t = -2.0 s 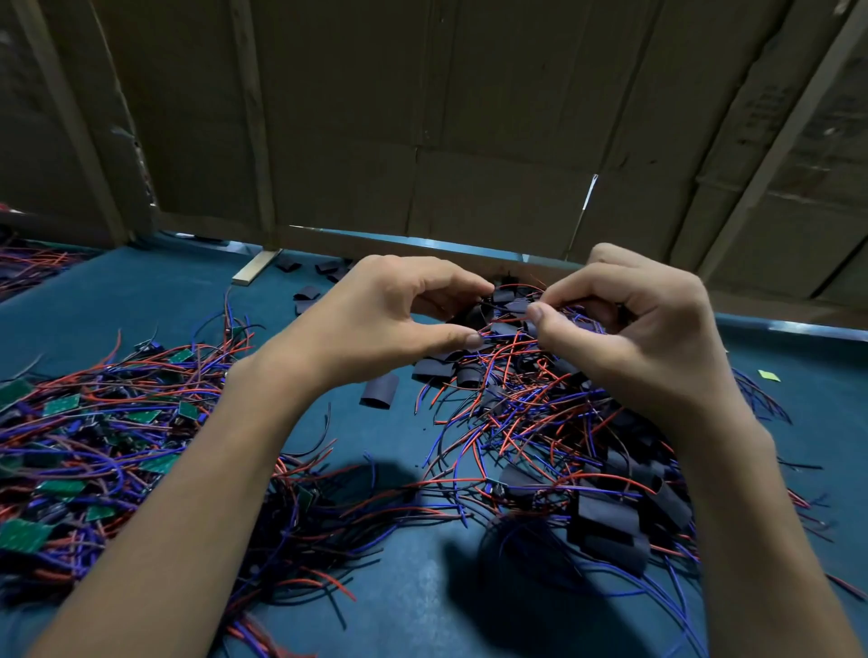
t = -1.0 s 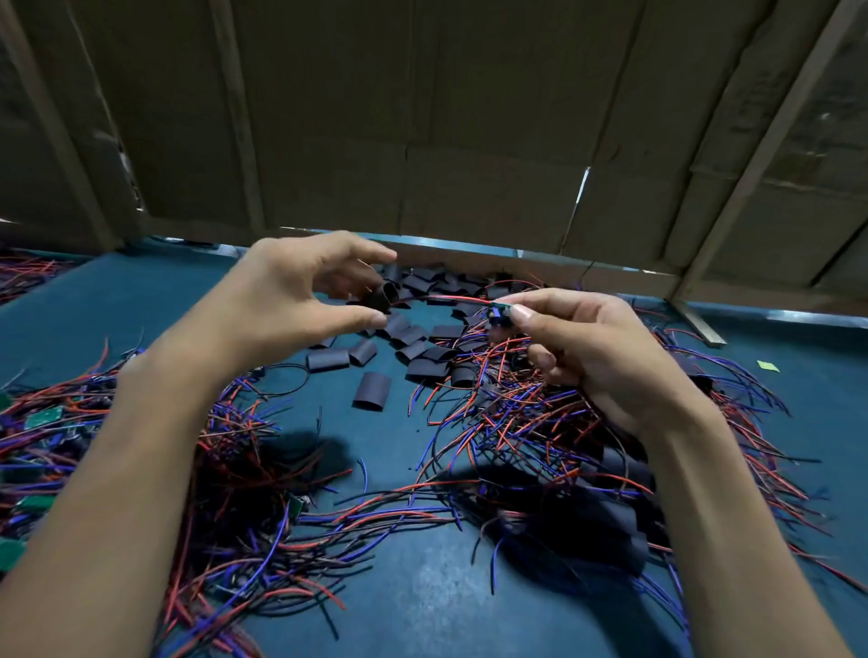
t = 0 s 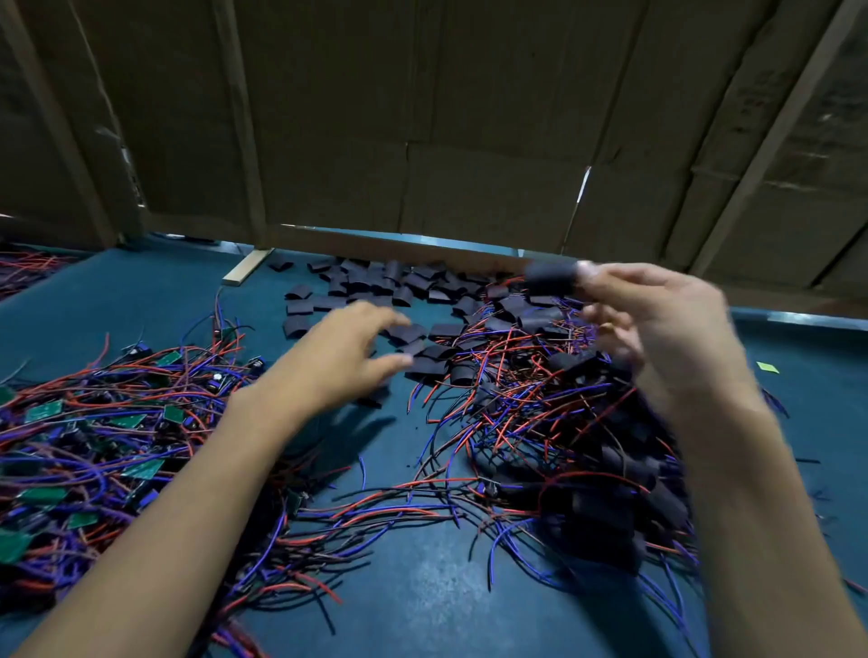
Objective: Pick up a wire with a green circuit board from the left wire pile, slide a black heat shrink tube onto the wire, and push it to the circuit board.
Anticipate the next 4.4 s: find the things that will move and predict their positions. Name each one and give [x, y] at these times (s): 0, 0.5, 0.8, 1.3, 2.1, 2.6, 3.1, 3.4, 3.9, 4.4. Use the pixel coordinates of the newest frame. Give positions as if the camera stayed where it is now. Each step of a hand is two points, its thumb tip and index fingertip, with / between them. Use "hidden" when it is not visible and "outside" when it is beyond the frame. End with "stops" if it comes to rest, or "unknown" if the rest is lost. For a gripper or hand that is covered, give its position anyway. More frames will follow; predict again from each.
black heat shrink tube: [372, 396] [409, 350] [471, 305] [477, 330] [511, 321] [528, 308] [433, 382] [515, 302] [523, 300] [422, 388]
green circuit board with wires: hidden hidden hidden hidden hidden [331, 512] [411, 419] [466, 318] [392, 181] [387, 188]
left hand: [415, 356]/[409, 317] [434, 385]/[422, 330] [493, 347]/[482, 239] [467, 344]/[478, 266] [312, 470]/[314, 447] [399, 358]/[389, 361] [412, 218]/[408, 221] [450, 280]/[432, 322] [370, 214]/[395, 216] [381, 221]/[412, 211]
right hand: [577, 275]/[581, 281] [584, 251]/[578, 257] [458, 300]/[449, 323] [458, 339]/[453, 340] [477, 306]/[486, 322] [502, 277]/[499, 298] [416, 388]/[411, 399] [491, 278]/[470, 287] [496, 284]/[499, 308] [407, 392]/[407, 403]

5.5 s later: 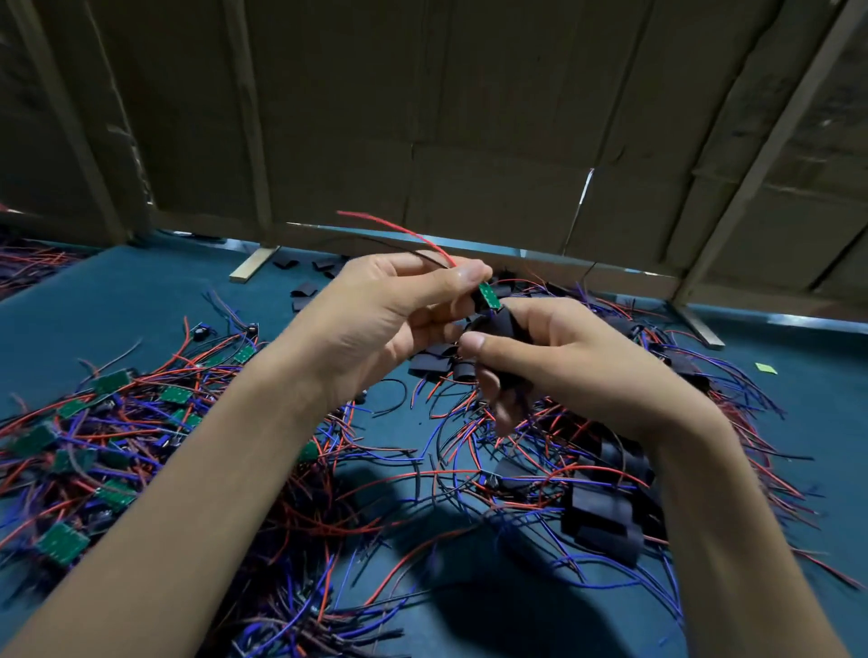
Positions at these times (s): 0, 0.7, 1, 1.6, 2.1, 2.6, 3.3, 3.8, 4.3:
black heat shrink tube: [498, 339] [521, 322] [517, 325] [658, 267] hidden hidden hidden hidden hidden
green circuit board with wires: [488, 296] [521, 311] [518, 318] [655, 263] hidden hidden hidden hidden hidden
green circuit board with wires: hidden hidden hidden hidden [364, 364] [445, 271] [569, 294] [570, 312] [590, 310]
black heat shrink tube: hidden hidden hidden hidden hidden hidden hidden [383, 407] [382, 298]
left hand: [477, 278]/[488, 283] [512, 287]/[502, 299] [520, 291]/[499, 309] [391, 358]/[373, 330] [342, 368]/[335, 372] [429, 284]/[430, 290] [361, 355]/[372, 337] [349, 404]/[361, 398] [373, 319]/[379, 294]
right hand: [463, 342]/[476, 363] [452, 352]/[464, 346] [451, 353]/[472, 348] [572, 266]/[625, 254] [511, 304]/[540, 235] [436, 310]/[431, 312] [540, 241]/[503, 247] [532, 259]/[500, 270] [546, 238]/[518, 262]

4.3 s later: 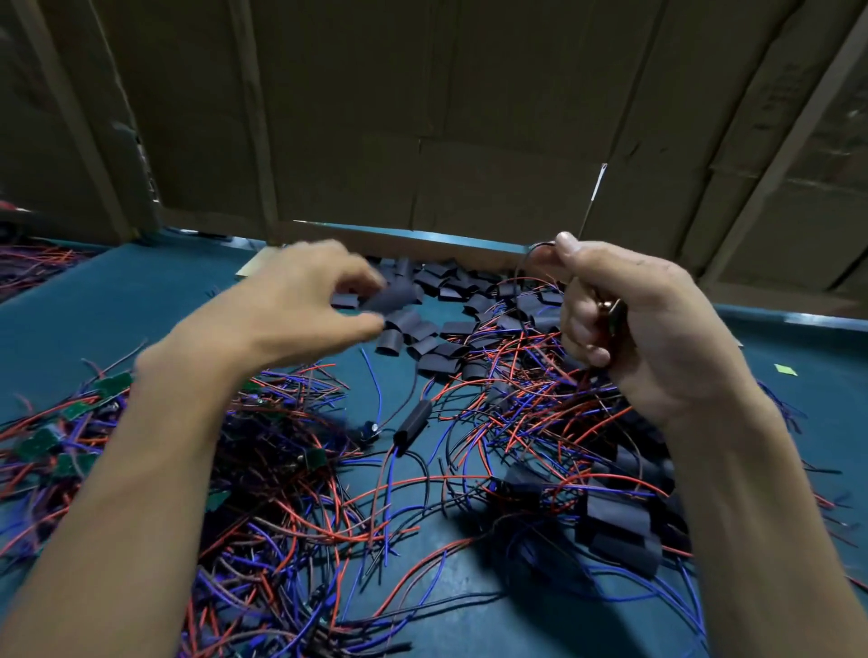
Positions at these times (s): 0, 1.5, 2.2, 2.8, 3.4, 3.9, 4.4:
green circuit board with wires: [610, 312] [508, 307] [473, 313] [444, 293] [437, 292] [509, 279] [511, 276]
black heat shrink tube: [391, 298] [402, 239] [392, 274] hidden hidden [379, 285] [424, 303]
left hand: [381, 320]/[388, 294] [390, 266]/[393, 253] [388, 301]/[403, 265] [372, 231]/[368, 277] [369, 242]/[368, 285] [422, 279]/[396, 297] [475, 314]/[418, 319]
right hand: [564, 237]/[534, 262] [513, 330]/[477, 297] [488, 336]/[467, 314] [465, 339]/[475, 321] [467, 323]/[492, 347] [556, 264]/[507, 274] [494, 265]/[485, 276]

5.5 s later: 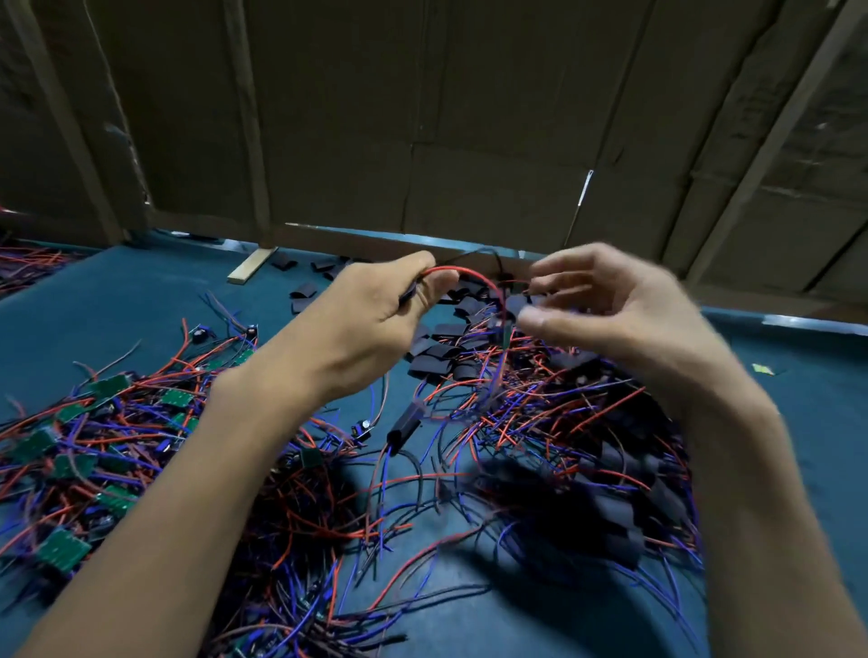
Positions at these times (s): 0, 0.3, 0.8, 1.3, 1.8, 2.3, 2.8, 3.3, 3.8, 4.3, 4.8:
green circuit board with wires: [505, 332] [489, 335] [502, 329] [509, 295] [520, 296] [520, 305] [528, 311] [509, 323] [501, 339] [461, 347] [465, 324]
black heat shrink tube: [407, 293] [389, 281] [375, 299] [393, 307] [408, 304] [407, 302] [408, 298] [408, 314] [397, 305] [401, 315] [391, 307]
left hand: [454, 273]/[416, 309] [435, 262]/[394, 300] [409, 298]/[362, 307] [451, 329]/[401, 330] [476, 319]/[431, 332] [475, 320]/[433, 329] [476, 322]/[431, 327] [468, 327]/[402, 336] [439, 297]/[387, 315] [434, 303]/[391, 318] [424, 296]/[373, 317]
right hand: [520, 319]/[534, 286] [475, 340]/[462, 327] [482, 348]/[469, 325] [505, 280]/[487, 285] [518, 271]/[490, 251] [522, 280]/[489, 259] [532, 287]/[503, 271] [498, 306]/[479, 285] [491, 321]/[463, 303] [440, 340]/[446, 360] [474, 334]/[482, 347]

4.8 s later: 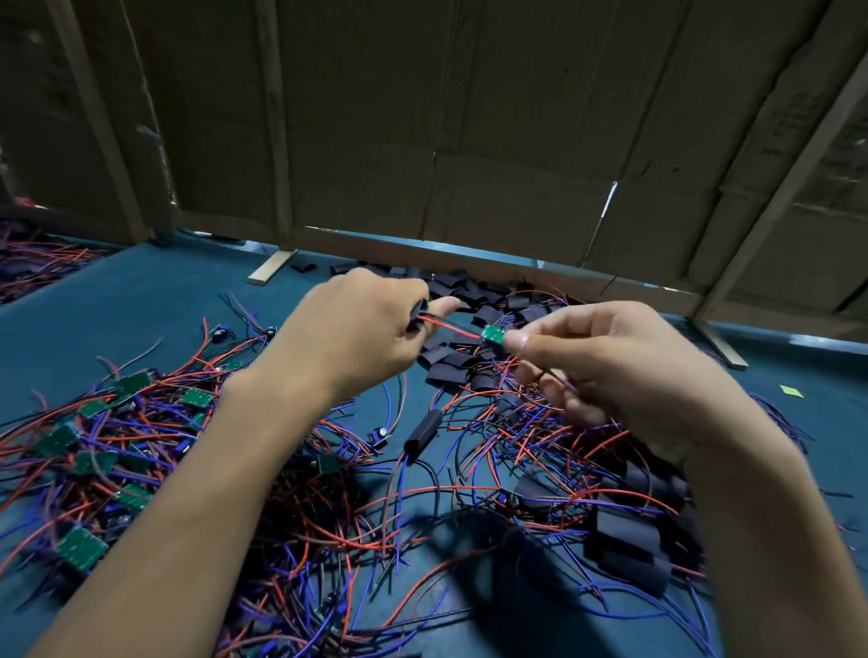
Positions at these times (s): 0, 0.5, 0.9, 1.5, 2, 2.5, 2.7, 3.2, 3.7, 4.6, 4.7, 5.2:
green circuit board with wires: [494, 335] [449, 330] [452, 336] [451, 324] [454, 339] [660, 272] [706, 335] hidden hidden hidden hidden hidden
black heat shrink tube: [416, 315] hidden hidden hidden hidden [655, 270] [705, 332] hidden hidden hidden hidden hidden
wired board in black sleeve: [423, 433] [423, 433] [423, 433] [423, 433] [423, 433] [423, 433] [432, 423] [490, 322] [684, 359] hidden hidden hidden
green circuit board with wires: [377, 437] [377, 437] [377, 437] [377, 437] [377, 437] [377, 437] [377, 437] [377, 437] [383, 375] [393, 256] [374, 233] [334, 167]
black heat shrink tube: hidden hidden hidden hidden hidden hidden hidden hidden hidden [484, 332] [483, 350] [454, 373]
left hand: [451, 304]/[398, 324] [473, 333]/[441, 319] [479, 343]/[466, 290] [460, 338]/[461, 278] [469, 357]/[487, 274] [452, 413]/[415, 362] [435, 422]/[400, 420] [480, 332]/[469, 348] [385, 458]/[360, 433] [390, 229]/[400, 246] [366, 215]/[385, 230] [336, 165]/[369, 156]
right hand: [503, 346]/[509, 360] [466, 343]/[462, 334] [465, 350]/[466, 337] [456, 341]/[452, 325] [452, 347]/[446, 334] [690, 268]/[702, 260] [690, 351]/[702, 345] [467, 318]/[455, 355] [682, 341]/[697, 357] [471, 308]/[456, 321] [477, 319]/[439, 332] [451, 408]/[416, 353]

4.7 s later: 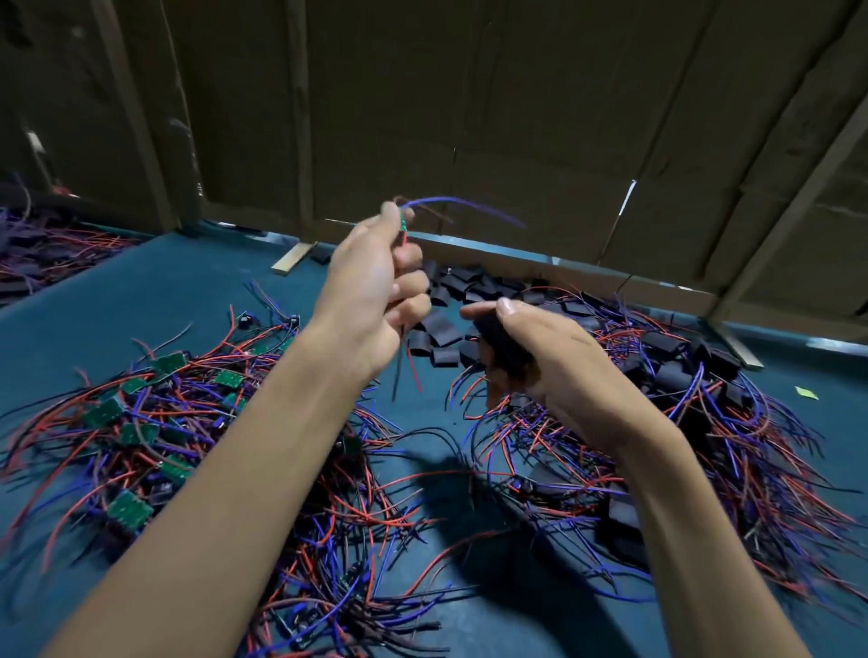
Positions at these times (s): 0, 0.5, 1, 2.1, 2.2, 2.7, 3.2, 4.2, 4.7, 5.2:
green circuit board with wires: [403, 224] [370, 161] [351, 169] [503, 245] [528, 263] [544, 269] [679, 255] [741, 350] stops
black heat shrink tube: [502, 341] [470, 361] [462, 370] [519, 280] [529, 283] [548, 280] [690, 264] [741, 350] stops
green circuit board with wires: hidden hidden hidden hidden hidden hidden hidden hidden [342, 354] [472, 376]
black heat shrink tube: hidden hidden hidden hidden hidden hidden [487, 354] [489, 318] [490, 300] [570, 272]
left hand: [394, 207]/[412, 221] [371, 158]/[403, 150] [349, 161]/[379, 155] [500, 225]/[511, 230] [521, 246]/[525, 245] [530, 242]/[517, 251] [485, 247]/[478, 279] [350, 389]/[350, 385] [425, 267]/[432, 231] [474, 204]/[448, 182]
right hand: [498, 309]/[460, 321] [473, 391]/[441, 339] [472, 404]/[439, 352] [492, 294]/[517, 248] [499, 298]/[531, 243] [513, 296]/[558, 220] [648, 258]/[683, 201] [476, 360]/[482, 348] [490, 310]/[497, 254] [574, 289]/[528, 227]

